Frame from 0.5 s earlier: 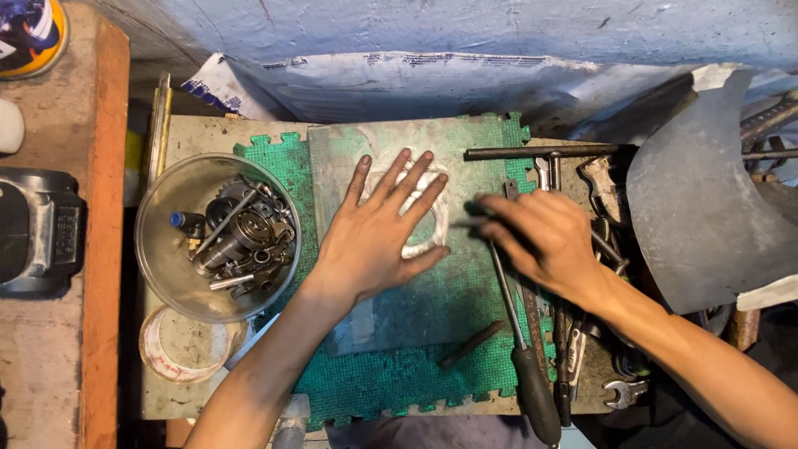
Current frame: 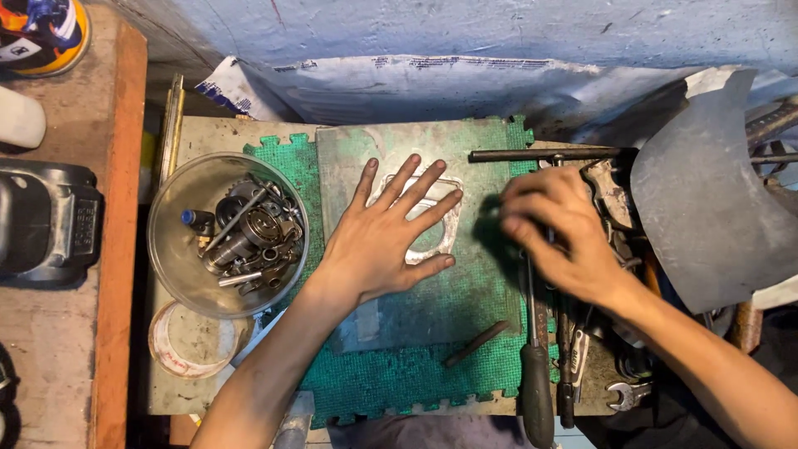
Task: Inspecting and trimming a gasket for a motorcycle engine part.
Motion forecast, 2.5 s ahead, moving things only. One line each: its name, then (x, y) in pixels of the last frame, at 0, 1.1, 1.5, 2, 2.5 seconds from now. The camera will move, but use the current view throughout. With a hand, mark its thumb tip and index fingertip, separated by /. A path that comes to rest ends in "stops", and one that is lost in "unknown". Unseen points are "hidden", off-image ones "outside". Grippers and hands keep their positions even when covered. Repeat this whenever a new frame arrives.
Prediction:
small metal cutting blade: (496, 213) (475, 211) (473, 220) (475, 211) (466, 227)
left hand: (454, 265)/(459, 191) (454, 269)/(462, 193) (455, 270)/(463, 191) (452, 271)/(460, 192) (442, 283)/(463, 201)
right hand: (505, 225)/(505, 210) (486, 218)/(495, 220) (482, 227)/(483, 223) (488, 223)/(495, 217) (499, 257)/(474, 224)

